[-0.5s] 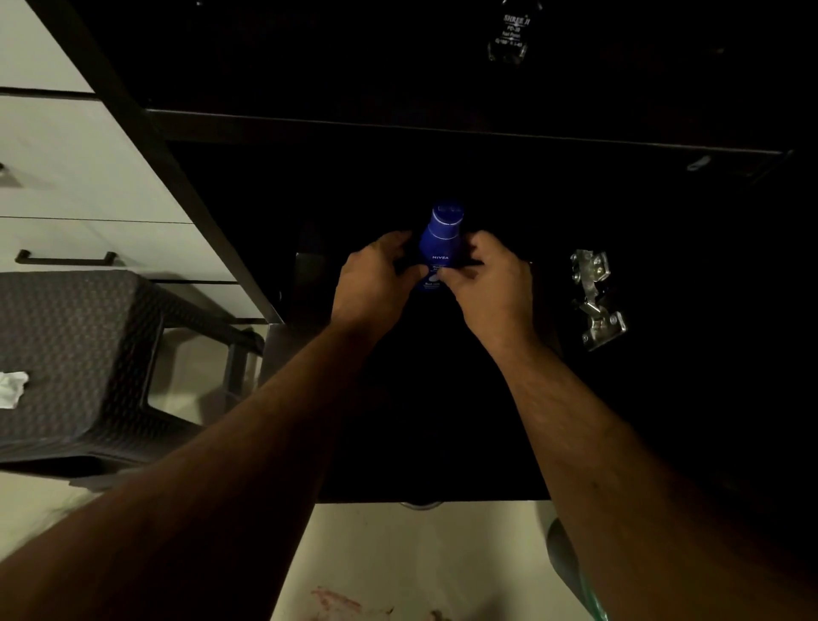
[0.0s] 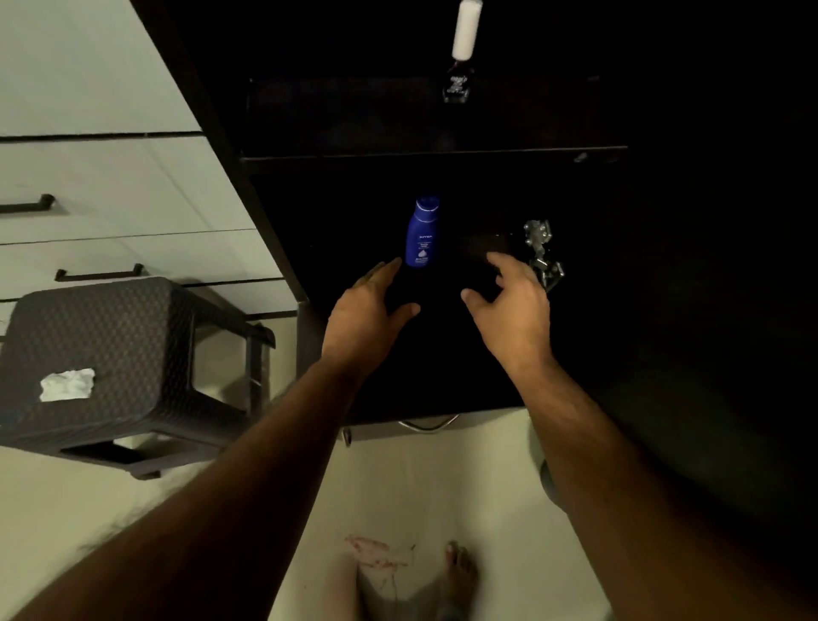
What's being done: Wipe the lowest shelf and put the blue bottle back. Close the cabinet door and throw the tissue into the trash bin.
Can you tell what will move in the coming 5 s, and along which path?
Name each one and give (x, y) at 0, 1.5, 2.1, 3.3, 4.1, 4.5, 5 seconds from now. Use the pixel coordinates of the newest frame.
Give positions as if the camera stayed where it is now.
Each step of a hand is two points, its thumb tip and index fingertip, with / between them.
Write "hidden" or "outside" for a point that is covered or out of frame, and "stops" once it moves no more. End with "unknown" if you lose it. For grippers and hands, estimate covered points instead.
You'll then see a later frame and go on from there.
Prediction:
dark mirrored cabinet door: (716, 294) (716, 294) outside outside outside outside outside

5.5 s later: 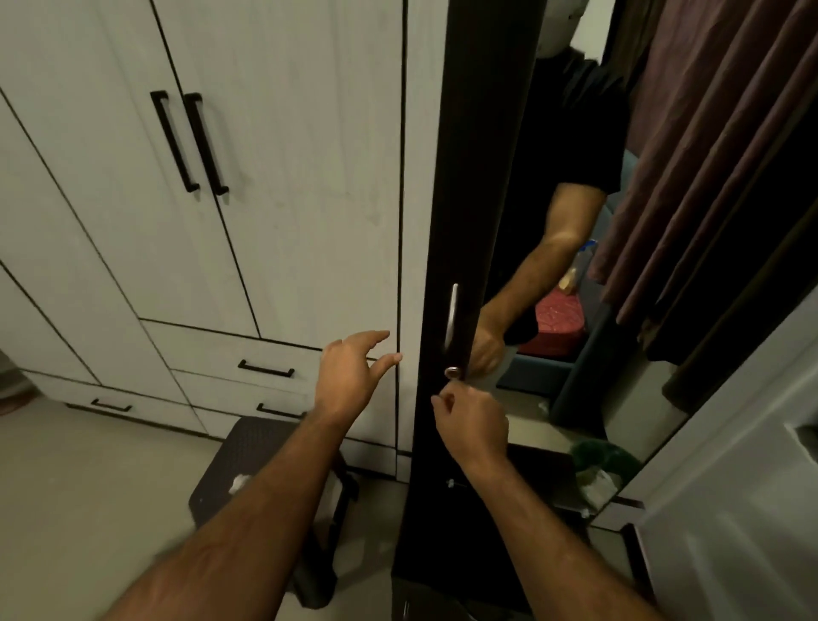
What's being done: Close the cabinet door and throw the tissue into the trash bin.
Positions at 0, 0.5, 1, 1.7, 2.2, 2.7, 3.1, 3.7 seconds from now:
crumpled white tissue: (239, 484) (239, 484) (239, 484) (249, 487) (282, 487) (481, 562) outside outside
left hand: (401, 352)/(386, 333) (259, 482)/(246, 454) (212, 488)/(211, 472) (238, 478)/(241, 474) (274, 481)/(275, 481) (470, 552)/(471, 544) outside outside
right hand: (433, 390)/(440, 401) (310, 473)/(320, 448) (260, 483)/(270, 468) (254, 487)/(261, 474) (293, 485)/(291, 482) (505, 563)/(496, 554) outside outside

